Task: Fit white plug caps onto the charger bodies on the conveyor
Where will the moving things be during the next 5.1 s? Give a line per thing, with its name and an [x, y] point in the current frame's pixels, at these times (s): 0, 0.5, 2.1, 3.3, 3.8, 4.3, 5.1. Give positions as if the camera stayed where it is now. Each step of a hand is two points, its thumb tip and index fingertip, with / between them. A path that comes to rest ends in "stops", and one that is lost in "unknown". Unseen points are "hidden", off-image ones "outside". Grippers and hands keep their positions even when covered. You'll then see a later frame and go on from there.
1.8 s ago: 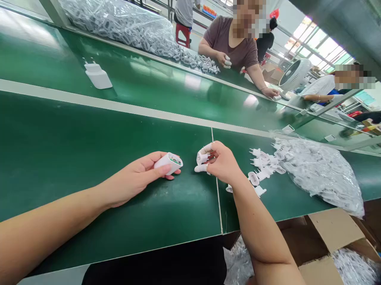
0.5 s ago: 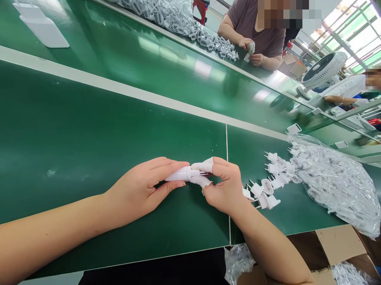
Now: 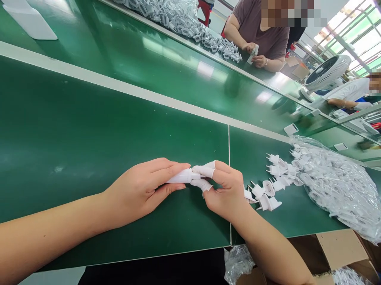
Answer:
white charger body: [179, 177] [178, 177] [86, 38] stops
white two-pin plug cap: [193, 175] [192, 175] [75, 17] [75, 17] [75, 17] [75, 17] hidden
white charger body: [291, 129] [291, 129] [291, 129] [242, 171] [181, 167] [178, 170] [180, 177]
white two-pin plug cap: hidden hidden [265, 151] [253, 153] [207, 162] [192, 167] [193, 176]
left hand: [178, 183]/[192, 172] [185, 181]/[191, 171] [190, 109]/[184, 84] [216, 153]/[204, 148] [188, 171]/[188, 158] [188, 178]/[191, 165] [183, 179]/[195, 170]
right hand: [201, 177]/[188, 176] [192, 179]/[188, 173] [268, 156]/[267, 145] [255, 151]/[252, 146] [201, 159]/[205, 155] [196, 169]/[196, 165] [196, 176]/[191, 176]

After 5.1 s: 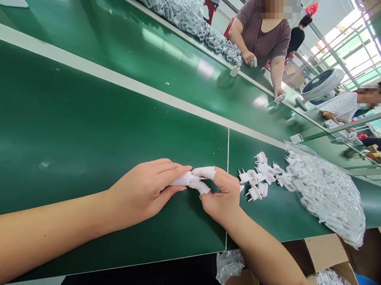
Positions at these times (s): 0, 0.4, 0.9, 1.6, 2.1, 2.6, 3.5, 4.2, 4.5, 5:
white charger body: [180, 180] [177, 177] [184, 179] [184, 187] [181, 184] [180, 176] [148, 65] [116, 48] stops
white two-pin plug cap: [193, 179] [192, 175] [199, 180] [195, 192] [183, 186] [180, 168] [145, 54] [109, 32] stops
white charger body: [296, 139] [296, 139] [296, 139] [296, 139] [296, 139] [296, 139] [296, 139] [230, 111] [184, 127] [176, 159]
white two-pin plug cap: hidden hidden hidden hidden hidden hidden [249, 152] [260, 143] [247, 146] [203, 167]
left hand: [182, 181]/[195, 173] [188, 182]/[192, 171] [179, 183]/[198, 175] [177, 171]/[189, 181] [184, 159]/[185, 181] [190, 186]/[193, 176] [188, 72]/[159, 36] [259, 112]/[253, 110] [225, 138]/[217, 139] [192, 173]/[190, 162]
right hand: [196, 179]/[190, 178] [191, 179]/[193, 168] [194, 184]/[194, 177] [199, 188]/[192, 186] [184, 190]/[198, 171] [192, 188]/[205, 166] [247, 156]/[246, 146] [260, 143]/[259, 138] [250, 145]/[246, 142] [203, 171]/[205, 160]

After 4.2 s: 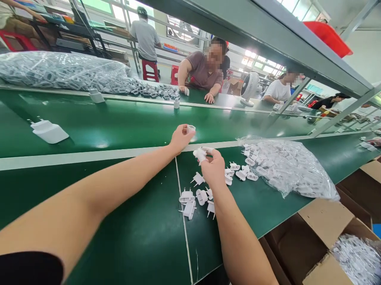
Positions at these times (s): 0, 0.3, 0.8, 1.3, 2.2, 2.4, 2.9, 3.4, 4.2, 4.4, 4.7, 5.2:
white charger body: [190, 131] [124, 180] [77, 229] [87, 230] [59, 232] [53, 237] [64, 237] [59, 241] [64, 171] [60, 138] [40, 129] outside
white two-pin plug cap: [199, 154] [175, 167] [95, 220] [87, 226] [77, 213] [64, 221] [68, 216] [58, 223] [67, 161] [60, 130] [34, 120] outside
left hand: [195, 127]/[192, 127] [148, 169]/[147, 172] [115, 221]/[126, 207] [119, 226]/[129, 215] [106, 219]/[121, 204] [98, 227]/[117, 210] [95, 233]/[127, 208] [93, 234]/[122, 206] [102, 165]/[99, 164] [77, 132]/[74, 132] [53, 121]/[42, 120] [31, 165]/[22, 159]
right hand: [198, 154]/[197, 150] [177, 163]/[180, 161] [126, 213]/[129, 200] [128, 219]/[121, 216] [115, 226]/[123, 202] [117, 228]/[117, 209] [124, 225]/[119, 206] [123, 227]/[116, 210] [123, 231]/[106, 226] [122, 241]/[97, 246] [139, 235]/[113, 240] [137, 229]/[115, 243]

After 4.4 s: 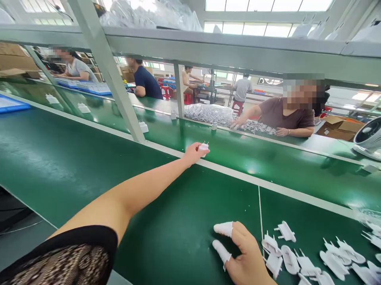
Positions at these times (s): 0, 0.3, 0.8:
white charger body: [204, 150] [194, 142] [184, 142]
white two-pin plug cap: [204, 146] [194, 137] [184, 137]
left hand: [208, 148]/[205, 147] [198, 139]/[194, 137] [191, 160]/[188, 155]

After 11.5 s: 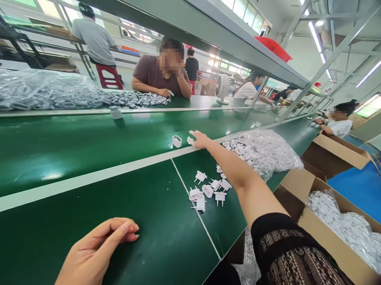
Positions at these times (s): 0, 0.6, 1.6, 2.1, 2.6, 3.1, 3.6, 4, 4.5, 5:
white charger body: [177, 142] [177, 142] [142, 146] [115, 260] [113, 260] [113, 265] [116, 273] [115, 274] [117, 275] [114, 282]
white two-pin plug cap: [190, 141] [192, 169] [175, 179] [150, 216] [138, 238] [136, 249] [139, 254] [140, 252] [141, 253] [140, 258]
right hand: [189, 143]/[190, 137] [199, 174]/[184, 165] [175, 188]/[173, 173] [149, 225]/[146, 208] [143, 240]/[133, 232] [146, 246]/[129, 247] [151, 244]/[132, 253] [150, 244]/[128, 253] [130, 269]/[135, 254] [138, 265]/[130, 258]

